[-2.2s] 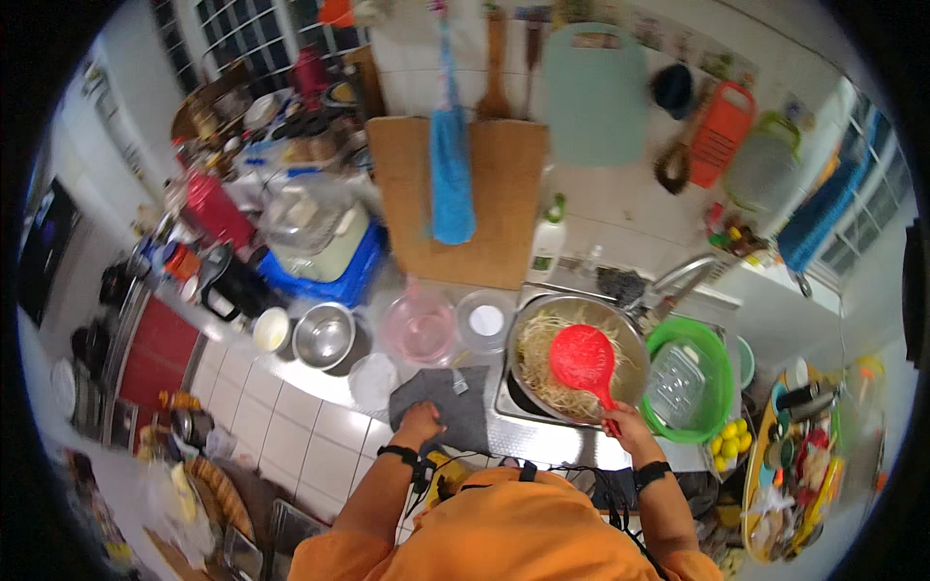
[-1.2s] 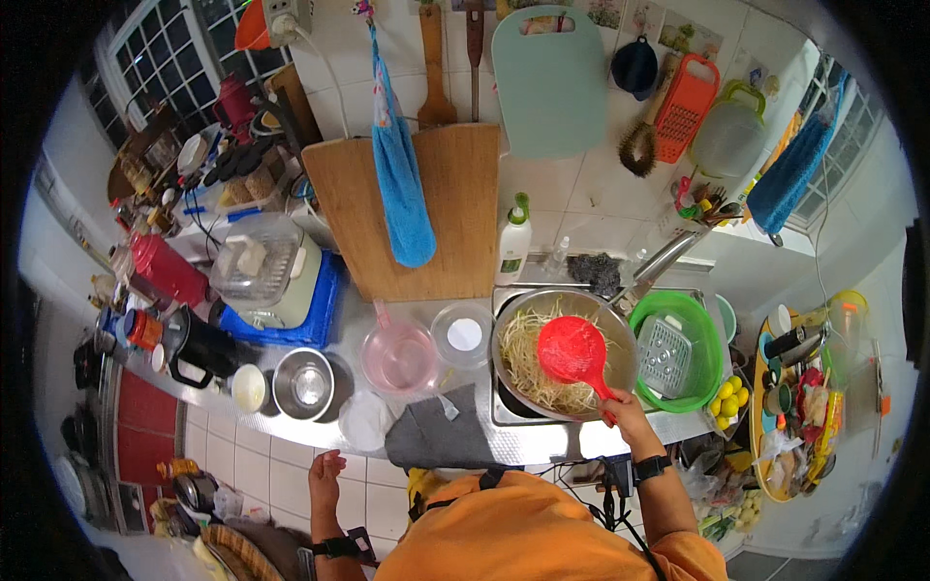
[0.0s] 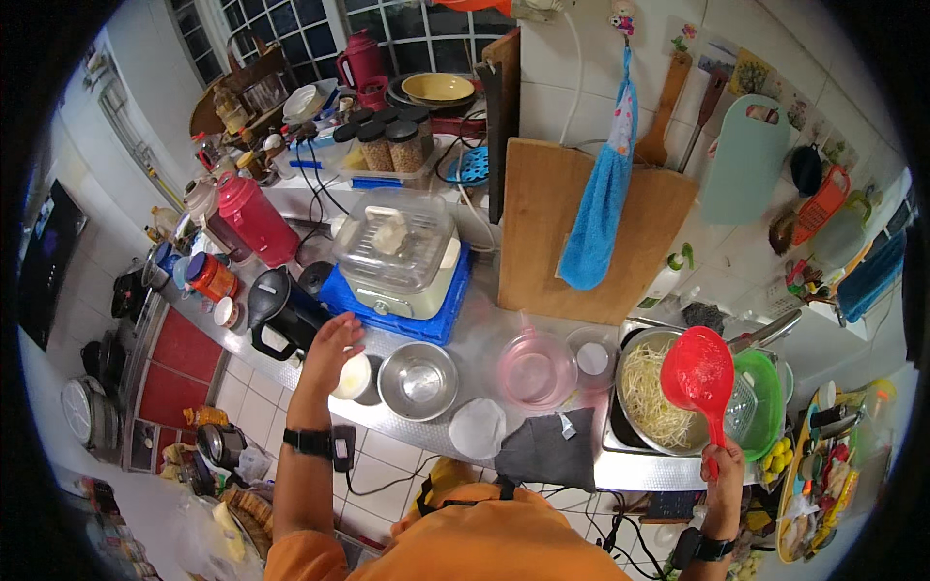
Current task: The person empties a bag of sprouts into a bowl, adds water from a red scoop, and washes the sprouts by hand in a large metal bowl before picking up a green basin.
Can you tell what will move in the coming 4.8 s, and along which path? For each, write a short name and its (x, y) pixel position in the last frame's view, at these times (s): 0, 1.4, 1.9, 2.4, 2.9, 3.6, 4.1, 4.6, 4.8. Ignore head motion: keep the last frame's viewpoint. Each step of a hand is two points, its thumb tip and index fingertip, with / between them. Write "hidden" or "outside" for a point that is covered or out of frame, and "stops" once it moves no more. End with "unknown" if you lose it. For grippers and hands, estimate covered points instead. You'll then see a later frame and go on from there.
red plastic scoop: (699, 373) (504, 314) (485, 296) (460, 256) (454, 236) (449, 217) (415, 195) (457, 215) (485, 233)
clear steamer lid with tray: (392, 240) (399, 243) (389, 229) (281, 206) (250, 223) (241, 232) (234, 237) (252, 234) (293, 226)
left hand: (348, 324)/(352, 317) (357, 238)/(355, 235) (340, 236)/(341, 232) (248, 238)/(266, 230) (221, 260)/(239, 251) (215, 268)/(233, 257) (209, 273)/(229, 263) (224, 262)/(244, 255) (260, 245)/(279, 239)
right hand: (715, 450)/(711, 446) (529, 402)/(526, 394) (513, 367)/(513, 362) (493, 304)/(494, 309) (485, 270)/(486, 270) (470, 252)/(479, 243) (459, 266)/(453, 233) (467, 279)/(475, 270) (497, 313)/(500, 308)

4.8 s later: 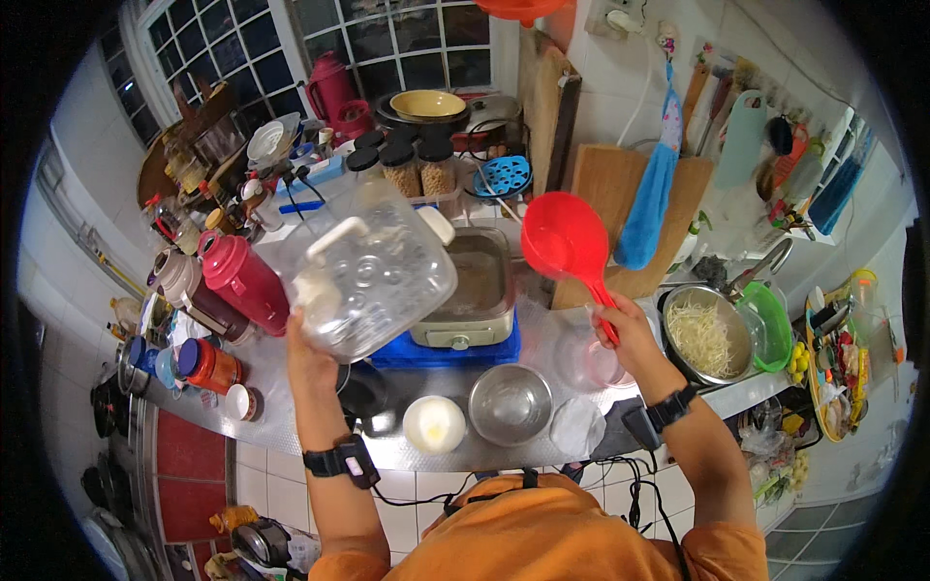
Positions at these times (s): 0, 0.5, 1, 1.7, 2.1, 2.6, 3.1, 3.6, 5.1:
red plastic scoop: (565, 240) (626, 315) (617, 320) (635, 297) (593, 302) (441, 326) (298, 394) (254, 430) (553, 344)
clear steamer lid with tray: (371, 273) (455, 267) stops
left hand: (297, 312)/(312, 299) (400, 268)/(390, 265) (391, 273)/(389, 277) (462, 343)/(450, 355) (461, 343)/(444, 359) (496, 354)/(520, 355) (328, 430)/(349, 425) (285, 447)/(300, 440) (581, 403)/(594, 412)
right hand: (600, 310)/(597, 305) (653, 392)/(648, 373) (648, 393)/(644, 375) (677, 369)/(669, 355) (649, 370)/(639, 351) (539, 356)/(536, 331) (619, 23)/(621, 1) (625, 14)/outside (571, 439)/(567, 439)

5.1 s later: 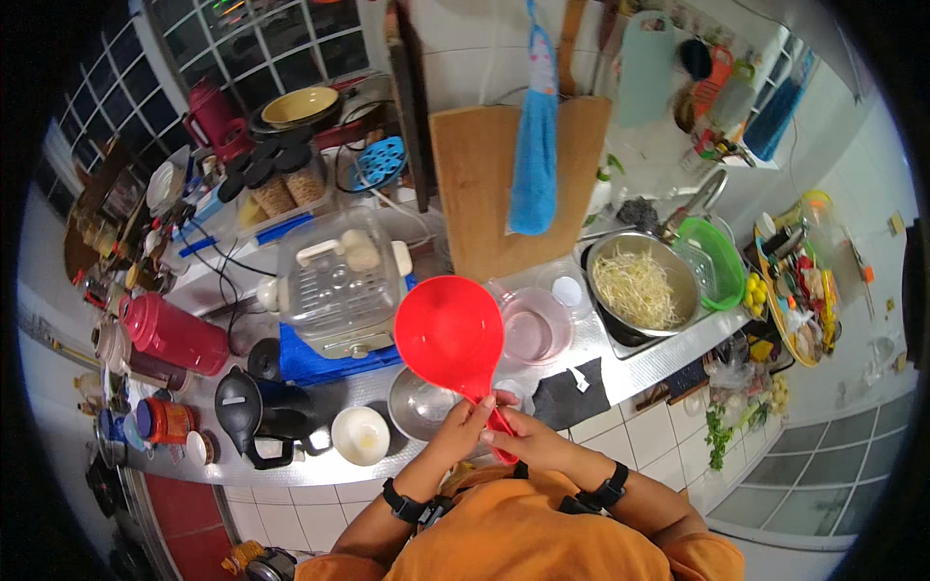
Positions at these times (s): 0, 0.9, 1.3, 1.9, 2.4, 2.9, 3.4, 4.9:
red plastic scoop: (450, 337) (643, 302) (566, 302) (494, 304) stops
pink translucent scoop: (532, 325) (521, 319) (476, 308) (507, 314) stops
single bean sprout: hidden hidden hidden (571, 334) (571, 334) (556, 340) (623, 303) hidden
left hand: (490, 397)/(511, 401) (503, 347)/(500, 344) (480, 339)/(494, 338) (500, 397)/(501, 396) (510, 434)/(505, 426) (492, 445)/(482, 435) (500, 430)/(498, 417) (513, 428)/(507, 417)
right hand: (486, 437)/(485, 436) (650, 378)/(638, 377) (611, 365)/(591, 367) (513, 347)/(509, 366) (570, 367)/(565, 367) (556, 351)/(554, 347) (620, 308)/(621, 309) (635, 326)/(637, 332)

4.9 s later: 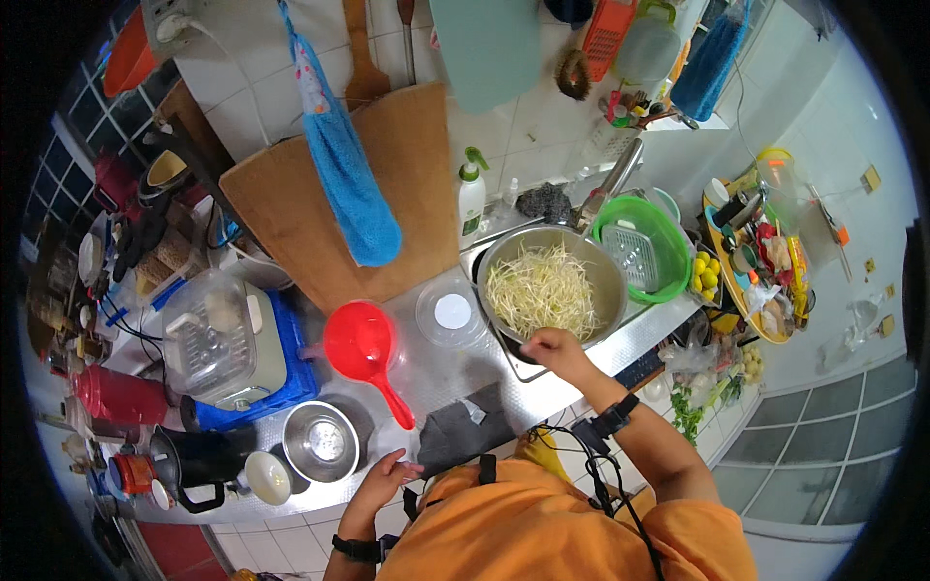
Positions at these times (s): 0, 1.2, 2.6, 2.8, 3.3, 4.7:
clear plastic bowl: (452, 311) (474, 325) hidden hidden hidden hidden
dark gray cloth: (464, 428) (464, 428) (464, 428) (464, 428) (460, 431) (447, 419)
small plastic packet: (474, 411) (474, 411) (474, 411) (474, 411) (474, 411) (490, 397)
left hand: (405, 466)/(404, 452) (449, 361)/(453, 361) (519, 381)/(510, 380) (485, 420)/(474, 417) (469, 430)/(459, 420) (474, 418)/(460, 391)
right hand: (528, 350)/(531, 355) (622, 310)/(618, 307) (680, 377)/(672, 382) (682, 352)/(677, 356) (656, 308)/(647, 313) (513, 408)/(504, 402)

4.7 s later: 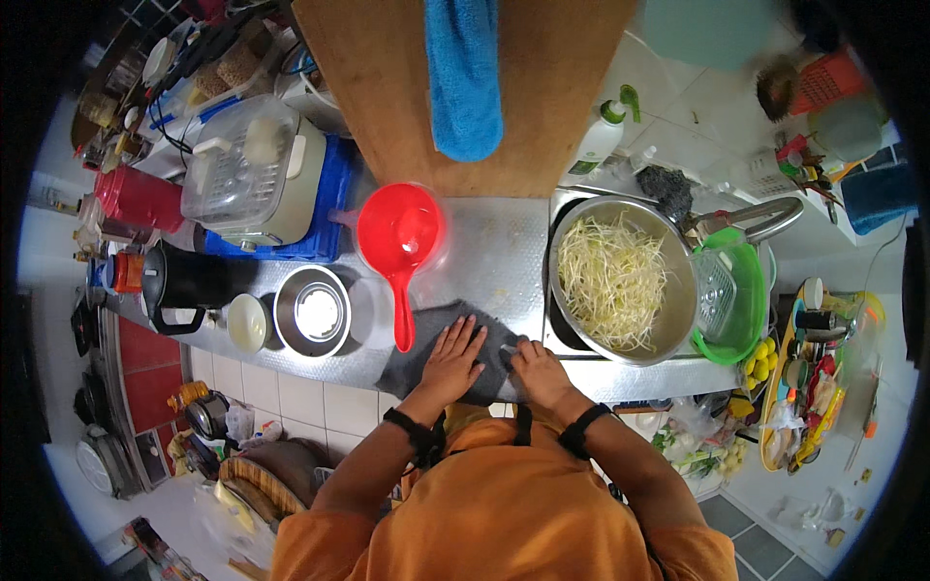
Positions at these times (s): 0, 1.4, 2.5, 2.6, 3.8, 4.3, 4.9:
dark gray cloth: (453, 353) (485, 291) (434, 320) stops
small plastic packet: (507, 353) (546, 379) (502, 345) (488, 329) stops
left hand: (480, 363)/(482, 329) (534, 299)/(540, 269) (441, 342)/(430, 315) (432, 360)/(427, 335) (534, 363)/(532, 342) (511, 387)/(507, 367) (459, 402)/(462, 393)
right hand: (523, 373)/(517, 362) (558, 406)/(558, 387) (507, 357)/(510, 342) (511, 351)/(515, 343) (634, 339)/(624, 314) (679, 331)/(672, 315) (741, 356)/(738, 352)

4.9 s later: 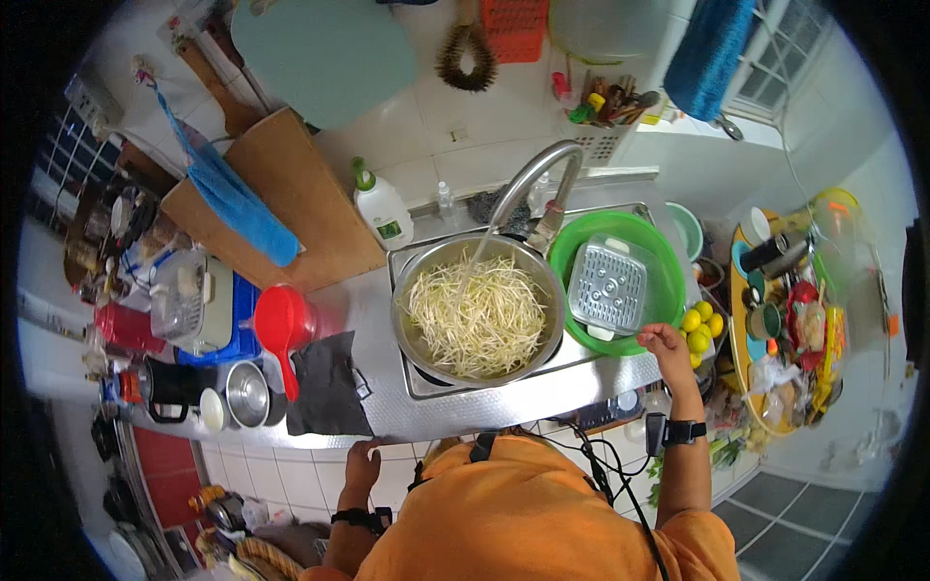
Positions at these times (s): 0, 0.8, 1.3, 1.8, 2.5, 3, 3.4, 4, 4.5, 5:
clear plastic bag with yellow food: hidden (246, 577) (246, 577) (246, 577) (246, 577) (246, 577) outside outside (214, 565) (205, 507)
left hand: (378, 452)/(379, 445) (353, 510)/(361, 506) (386, 533)/(388, 527) (387, 554)/(389, 550) (309, 570)/(311, 565) (284, 563)/(287, 563) outside outside (212, 579)/(208, 569) (183, 521)/(185, 509)
right hand: (650, 338)/(647, 335) (697, 386)/(692, 381) (429, 412)/(432, 414) (369, 438)/(377, 441) (256, 446)/(258, 436) (257, 400)/(257, 405) (252, 393)/(255, 404) (210, 452)/(214, 449) (185, 532)/(187, 532) (217, 497)/(218, 494)

